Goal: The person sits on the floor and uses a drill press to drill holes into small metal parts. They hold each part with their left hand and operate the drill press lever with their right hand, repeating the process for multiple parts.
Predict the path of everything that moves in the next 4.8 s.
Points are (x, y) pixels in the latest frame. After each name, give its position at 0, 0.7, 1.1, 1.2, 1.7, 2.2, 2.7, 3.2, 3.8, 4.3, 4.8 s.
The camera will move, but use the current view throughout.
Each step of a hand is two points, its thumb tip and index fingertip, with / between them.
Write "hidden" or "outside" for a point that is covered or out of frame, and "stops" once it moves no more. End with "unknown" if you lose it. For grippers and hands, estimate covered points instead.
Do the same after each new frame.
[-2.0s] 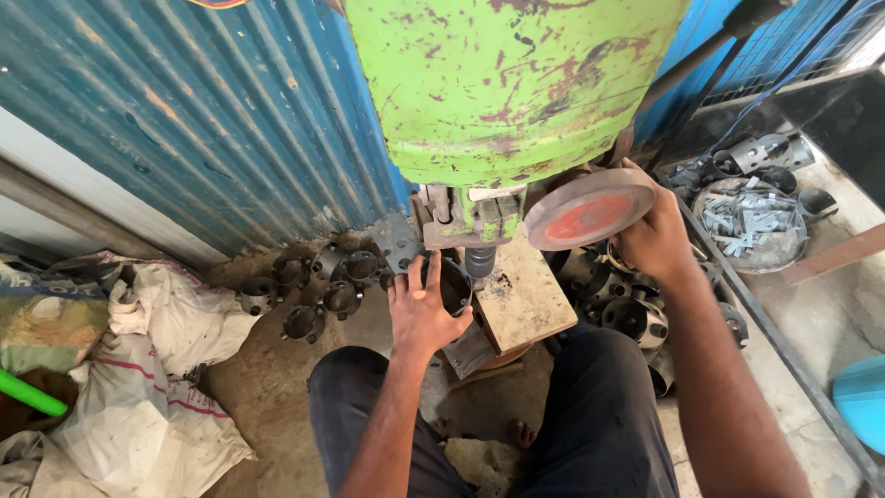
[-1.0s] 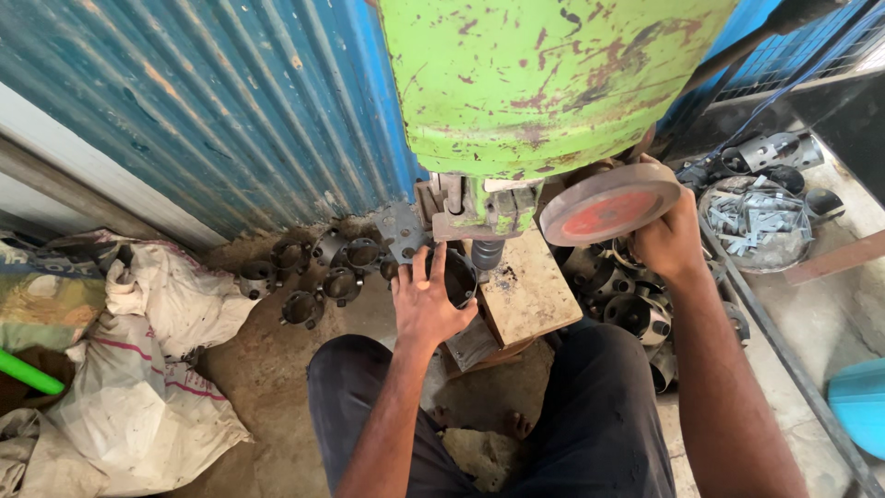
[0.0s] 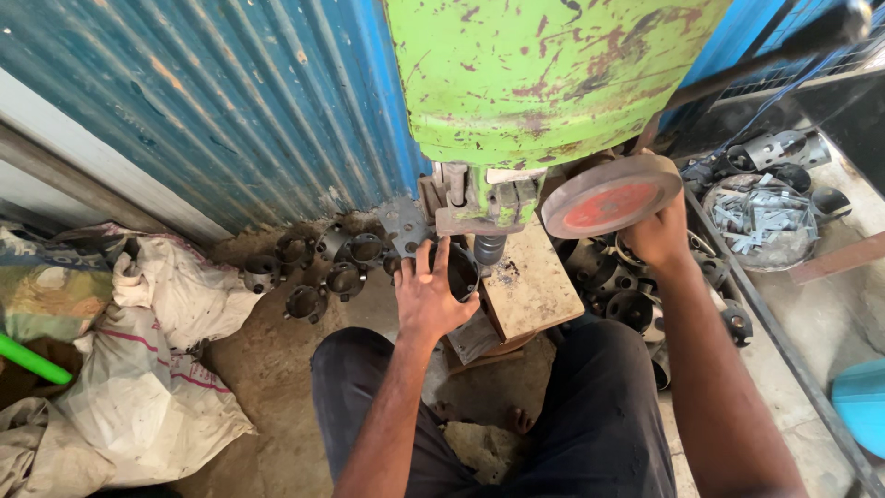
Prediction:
left hand: (472, 299)/(442, 238) (484, 299)/(433, 238) (461, 301)/(410, 229) (451, 331)/(441, 242) (473, 302)/(432, 237) stops
right hand: (632, 184)/(628, 169) (665, 137)/(677, 170) (669, 144)/(666, 171) (670, 149)/(658, 168) (665, 177)/(641, 174) (666, 189)/(624, 156) (638, 185)/(620, 146) (645, 188)/(620, 156) (645, 184)/(618, 171) (650, 185)/(623, 162) (654, 189)/(629, 146)

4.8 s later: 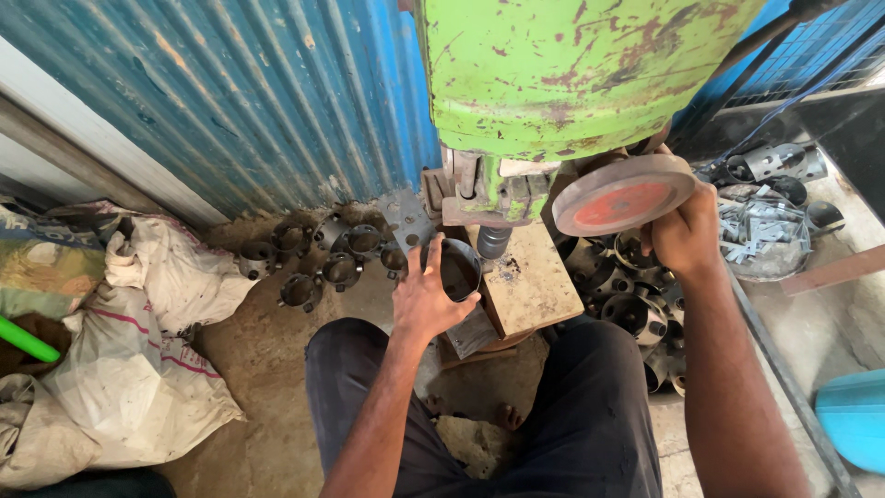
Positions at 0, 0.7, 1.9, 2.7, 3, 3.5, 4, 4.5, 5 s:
metal ring with side sockets: (454, 267) (455, 268) (454, 267) (452, 267) (453, 266) (448, 268) (295, 380) hidden hidden
drill press feed lever: (658, 140) (660, 140) (658, 142) (657, 135) (658, 133) (675, 148) (673, 154) (672, 159) (634, 137)
left hand: (474, 300)/(435, 232) (475, 299)/(436, 231) (474, 299)/(435, 232) (472, 299)/(434, 232) (474, 300)/(433, 232) (467, 299)/(432, 233) (314, 369)/(251, 358) (299, 277)/(262, 281) (592, 390)/(591, 379)
right hand: (662, 194)/(639, 150) (668, 190)/(640, 154) (657, 189)/(630, 168) (651, 189)/(625, 184) (643, 182)/(621, 182) (735, 136)/(713, 152) (613, 152)/(610, 137) (636, 192)/(620, 163) (660, 195)/(644, 170)

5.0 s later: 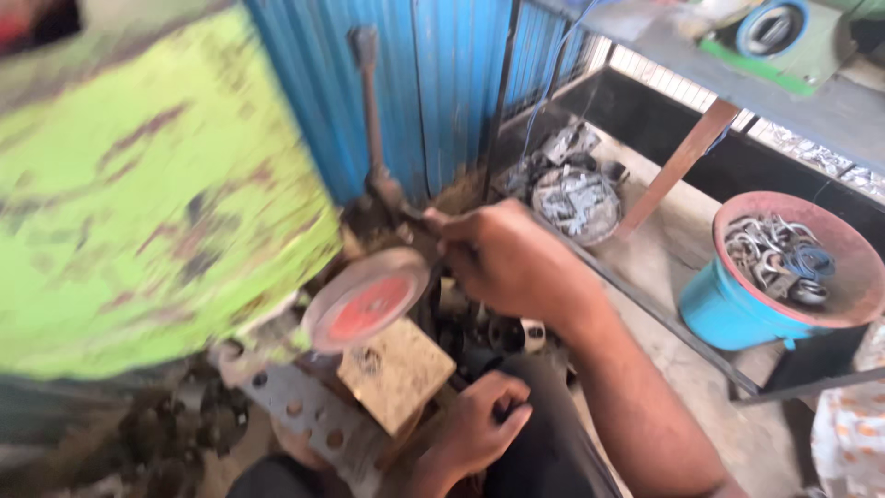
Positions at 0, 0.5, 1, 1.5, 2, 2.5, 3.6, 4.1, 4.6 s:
metal ring with side sockets: hidden hidden hidden hidden hidden hidden (384, 457) (194, 423) (162, 432)
metal ring with side sockets: hidden hidden (501, 305) outside outside outside outside outside (197, 464)
drill press feed lever: (394, 205) (388, 191) (396, 180) (429, 180) (423, 182) hidden hidden hidden hidden
left hand: (520, 414)/(515, 402) (554, 298)/(546, 271) (539, 299)/(532, 287) outside/(511, 470) (349, 431)/(351, 413) (223, 455)/(204, 445) (388, 448)/(381, 451) (222, 430)/(173, 433) (360, 379)/(282, 321)
right hand: (447, 249)/(423, 229) (449, 234)/(444, 237) (467, 206)/(431, 193) (476, 198)/(451, 177) (480, 202)/(458, 183) (481, 198)/(457, 173) unknown

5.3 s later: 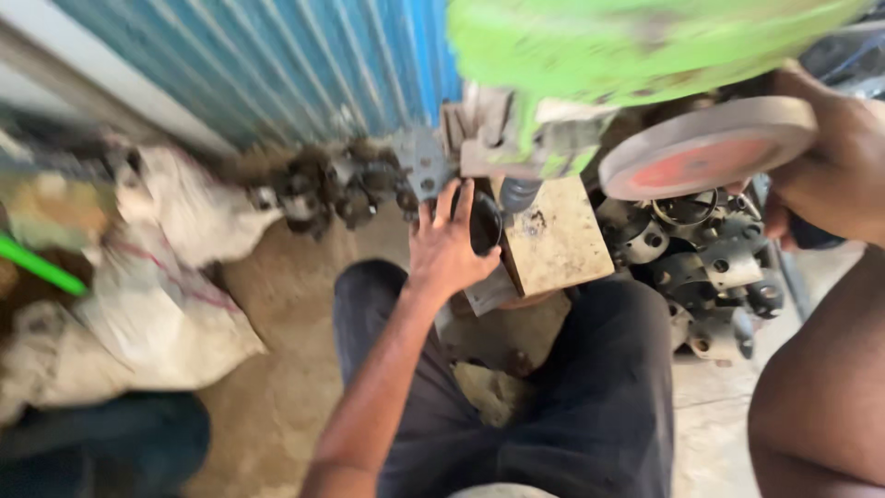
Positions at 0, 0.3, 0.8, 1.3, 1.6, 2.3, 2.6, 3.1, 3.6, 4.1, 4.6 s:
metal ring with side sockets: (477, 223) (537, 212) (530, 212) (513, 213) (514, 209) (500, 215) (496, 218) (489, 211) (502, 213) stops
drill press feed lever: (788, 80) (766, 68) (751, 76) (770, 63) (768, 59) (759, 71) (757, 75) (749, 75) (758, 80) (750, 86) (747, 84)
right hand: (774, 160)/(733, 99) (780, 134)/(767, 53) (759, 139)/(754, 102) (774, 135)/(745, 70) (762, 132)/(744, 57) (745, 140)/(754, 51) (739, 133)/(744, 52) (741, 139)/(728, 78) (726, 138)/(712, 113) (732, 143)/(716, 114) (735, 142)/(715, 111)

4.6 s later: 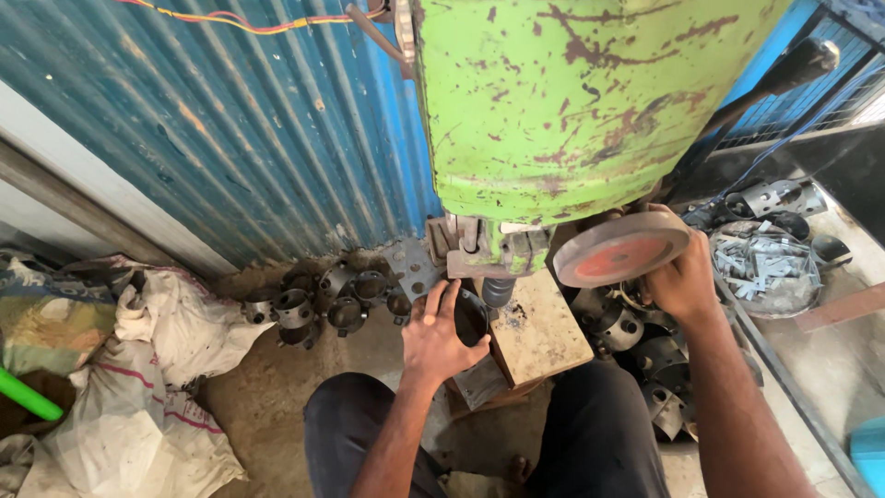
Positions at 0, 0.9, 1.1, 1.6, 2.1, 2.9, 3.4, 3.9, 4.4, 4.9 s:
left hand: (485, 340)/(455, 280) (481, 337)/(455, 280) (481, 337)/(455, 280) (480, 336)/(454, 280) (482, 338)/(456, 280) (471, 340)/(428, 274) (483, 334)/(428, 274) (482, 341)/(444, 274) stops
right hand: (650, 242)/(631, 219) (646, 239)/(632, 210) (645, 239)/(632, 211) (646, 238)/(626, 229) (625, 232)/(619, 232) (672, 205)/(658, 197) (659, 211)/(635, 193) (654, 203)/(639, 203) (645, 208)/(636, 205) (633, 199)/(622, 195)

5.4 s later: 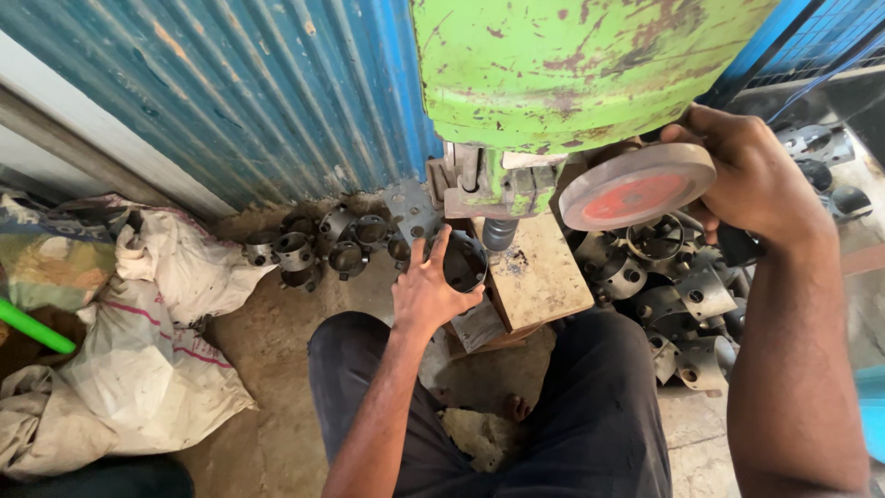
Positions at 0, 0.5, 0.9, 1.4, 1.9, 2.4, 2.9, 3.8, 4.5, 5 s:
right hand: (667, 151)/(654, 147) (653, 139)/(637, 134) (657, 140)/(644, 143) (664, 146)/(655, 140) (640, 189)/(635, 156) (652, 188)/(644, 139) (656, 186)/(647, 139) (666, 183)/(658, 130) (664, 178)/(656, 130) (660, 177)/(646, 135)

